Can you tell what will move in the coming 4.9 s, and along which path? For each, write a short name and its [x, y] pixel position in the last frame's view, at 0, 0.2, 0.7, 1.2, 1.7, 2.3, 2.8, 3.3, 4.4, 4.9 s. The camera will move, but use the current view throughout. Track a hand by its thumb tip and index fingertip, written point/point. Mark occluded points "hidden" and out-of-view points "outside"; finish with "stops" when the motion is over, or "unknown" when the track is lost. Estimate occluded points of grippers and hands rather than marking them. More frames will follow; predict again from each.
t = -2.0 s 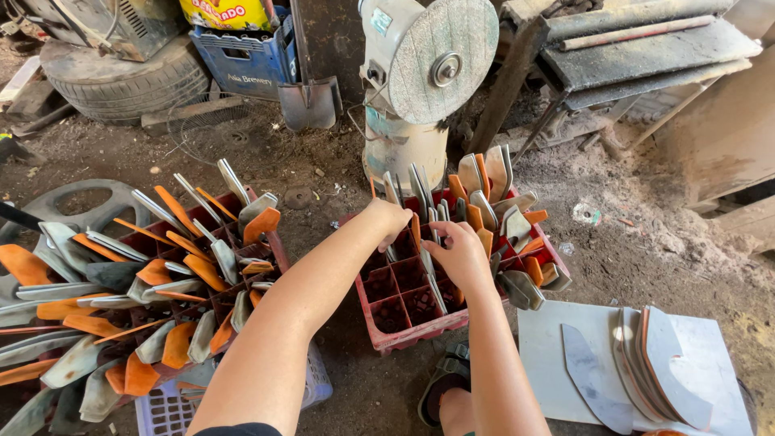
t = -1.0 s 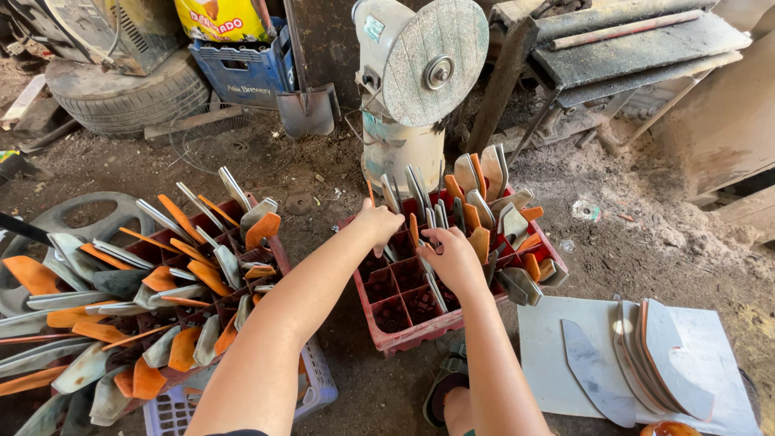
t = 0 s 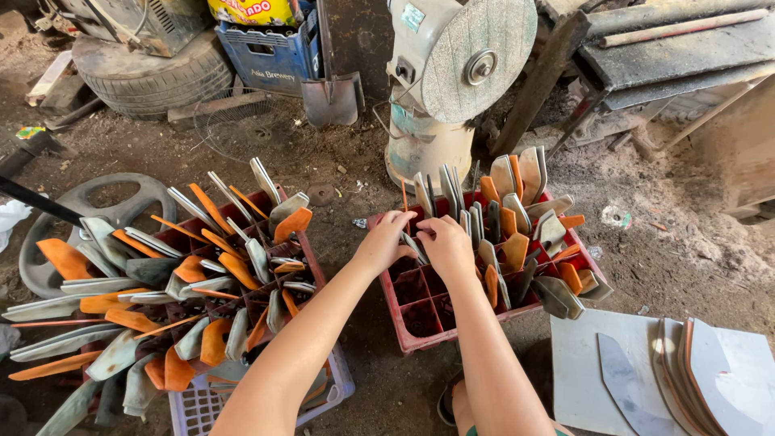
thin stack of grey plastic blanks: [413, 246] [411, 248] [410, 248] [416, 246] [418, 235] [425, 233] [424, 235] [421, 236] [414, 240] [414, 241]
left hand: [414, 257]/[415, 213] [402, 233]/[394, 210] [413, 250]/[401, 228] [419, 240]/[409, 220] [423, 217]/[419, 200] [426, 239]/[423, 209] [428, 237]/[417, 211] [425, 223]/[412, 216] [420, 225]/[417, 215] [416, 224]/[412, 217]
right hand: [420, 234]/[422, 225] [419, 236]/[421, 229] [439, 227]/[442, 220] [448, 227]/[450, 219] [450, 228]/[451, 219] [451, 228]/[453, 223] [448, 231]/[449, 225] [447, 232]/[448, 227] [444, 236]/[445, 230] [434, 244]/[436, 235]

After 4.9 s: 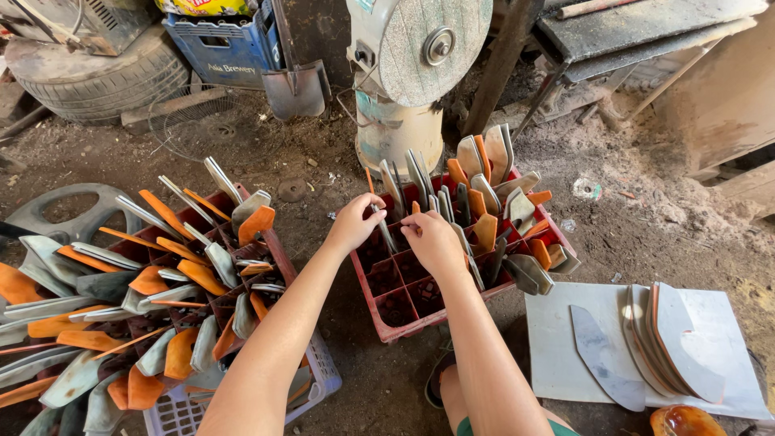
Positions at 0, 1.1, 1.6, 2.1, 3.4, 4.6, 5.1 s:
grey curved plastic blank: [596, 355] [596, 355] [596, 355] [596, 355] [555, 303] [693, 334] [652, 316]
glue-coated toothbrush: hidden hidden hidden hidden [666, 411] outside outside
left hand: [385, 213]/[381, 206] [394, 223]/[374, 175] [384, 221]/[374, 207] [375, 215]/[365, 192] [580, 342]/[593, 333] [670, 317]/[677, 315] [617, 321]/[634, 307]
right hand: [404, 231]/[405, 222] [385, 207]/[387, 209] [380, 211]/[386, 208] [387, 204]/[385, 199] [676, 428]/[689, 418] outside outside

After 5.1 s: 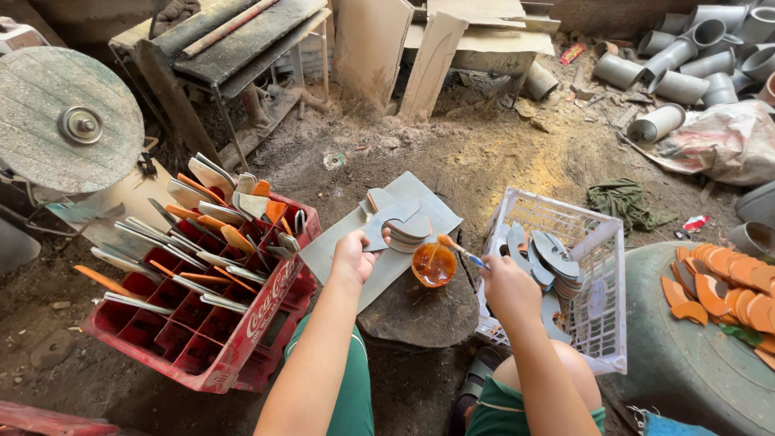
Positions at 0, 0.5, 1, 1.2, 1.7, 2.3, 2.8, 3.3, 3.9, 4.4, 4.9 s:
grey curved plastic blank: [383, 218] [380, 228] [387, 230] [397, 227] [397, 222] [397, 222] [417, 227] [416, 224] [410, 221] [404, 221] [411, 221]
glue-coated toothbrush: [466, 253] [460, 259] [456, 252] [471, 235] [467, 243] [464, 248] [448, 242] [446, 235] [452, 235] [440, 240] [478, 232]
left hand: [368, 238]/[375, 220] [370, 247]/[375, 228] [375, 239]/[381, 230] [389, 246]/[390, 229] [387, 249]/[388, 229] [389, 248]/[388, 228] [407, 252]/[409, 231] [405, 251]/[408, 230] [400, 248]/[403, 229] stops
right hand: [482, 270]/[484, 264] [473, 275]/[472, 263] [470, 269]/[470, 258] [484, 262]/[484, 251] [479, 266]/[479, 257] [470, 266]/[475, 254] [457, 255]/[457, 240] [450, 253]/[449, 242] [454, 251]/[455, 240] [452, 255]/[450, 244] [479, 242]/[483, 233]

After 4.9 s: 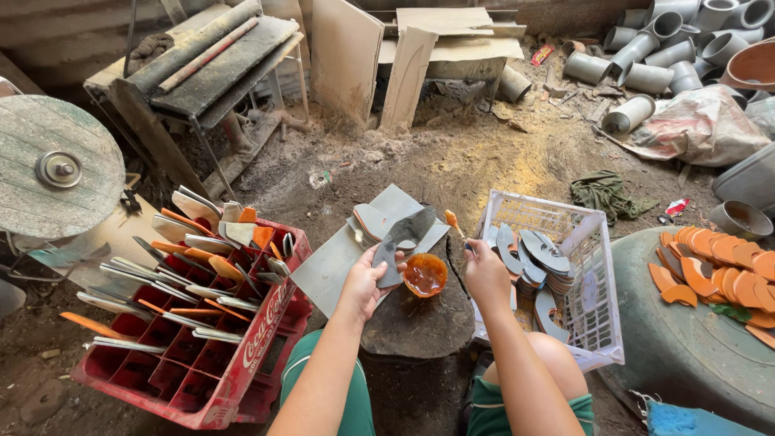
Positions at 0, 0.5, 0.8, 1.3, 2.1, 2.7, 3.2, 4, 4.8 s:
grey curved plastic blank: [398, 235] [385, 226] [395, 228] [399, 234] [409, 244] [412, 244] [411, 242] [405, 240] [421, 246]
glue-coated toothbrush: [465, 240] [463, 237] [459, 238] [431, 264] [444, 246] [436, 249] [433, 261] [427, 269] [477, 233]
left hand: [384, 263]/[390, 243] [364, 247]/[375, 235] [370, 241]/[392, 250] [386, 277]/[385, 250] [389, 280]/[392, 256] [396, 280]/[398, 256] [390, 277]/[395, 254] [393, 277]/[393, 253] [406, 287]/[407, 261]
right hand: [467, 249]/[470, 240] [475, 245]/[459, 243] [471, 248]/[459, 245] [440, 275]/[439, 260] [447, 265]/[449, 254] [442, 265]/[442, 255] [443, 276]/[439, 262] [438, 282]/[438, 273] [478, 246]/[483, 238]

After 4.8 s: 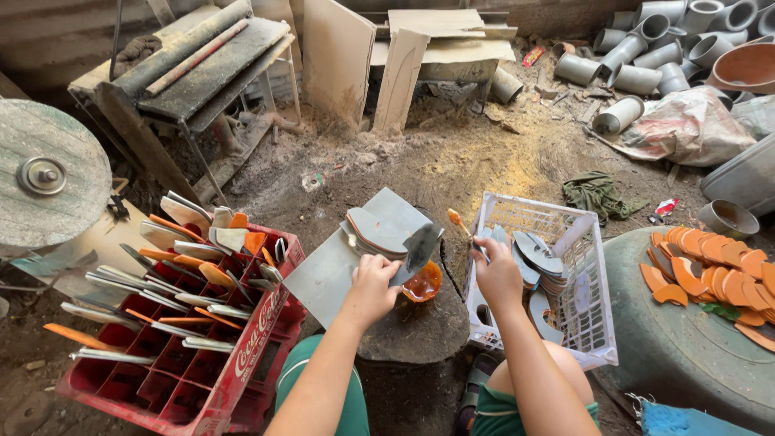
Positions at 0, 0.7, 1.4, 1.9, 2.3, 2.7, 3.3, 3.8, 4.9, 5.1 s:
grey curved plastic blank: [415, 251] [415, 252] [419, 246] [404, 237] [407, 237] [412, 242] [411, 246] [402, 240] [378, 227] [382, 229]
glue-coated toothbrush: [471, 237] [457, 254] [463, 254] [425, 278] [425, 274] [453, 244] [446, 250] [420, 277] [438, 237] [425, 238]
left hand: [400, 291]/[401, 265] [407, 290]/[402, 266] [414, 285]/[405, 257] [401, 276]/[393, 251] [403, 280]/[392, 253] [414, 285]/[397, 254] [410, 291]/[391, 248] [404, 280]/[377, 237] [355, 237]/[382, 249] [358, 237]/[387, 252]
right hand: [472, 251]/[477, 242] [461, 270]/[465, 260] [464, 265]/[468, 252] [439, 290]/[437, 281] [438, 286]/[437, 278] [458, 258]/[460, 246] [452, 265]/[452, 254] [431, 289]/[428, 278] [443, 254]/[443, 247] [432, 257]/[434, 245]

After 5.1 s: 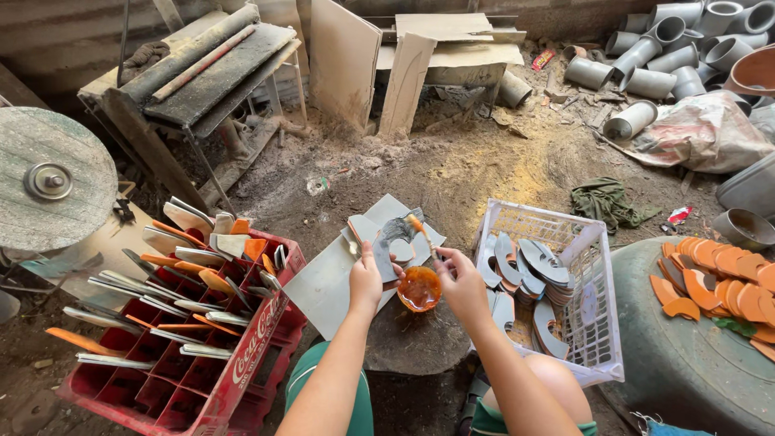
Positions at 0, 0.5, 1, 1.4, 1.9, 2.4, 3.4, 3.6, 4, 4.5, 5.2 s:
grey curved plastic blank: [387, 236] [395, 238] [390, 233] [386, 232] [393, 238] [386, 225] [390, 229] [391, 228] [391, 229] [393, 225] [409, 235]
glue-coated toothbrush: [431, 246] [441, 241] [435, 243] [423, 253] [432, 250] [439, 247] [435, 250] [427, 250] [431, 251] [448, 245] [438, 244]
left hand: [363, 244]/[393, 259] [368, 244]/[394, 261] [362, 243]/[390, 258] [357, 244]/[388, 257] [364, 244]/[391, 262] [371, 245]/[393, 245] [380, 250]/[392, 252] [381, 252]/[396, 253] [382, 251]/[395, 254] [383, 250]/[394, 253] [394, 254]/[401, 261]
right hand: [437, 265]/[440, 253] [442, 257]/[446, 247] [440, 261]/[441, 250] [435, 268]/[433, 258] [444, 269]/[442, 258] [427, 265]/[428, 271] [435, 257]/[440, 246] [429, 259]/[433, 247] [434, 260]/[438, 250] [447, 252]/[452, 244] [443, 253]/[447, 242]

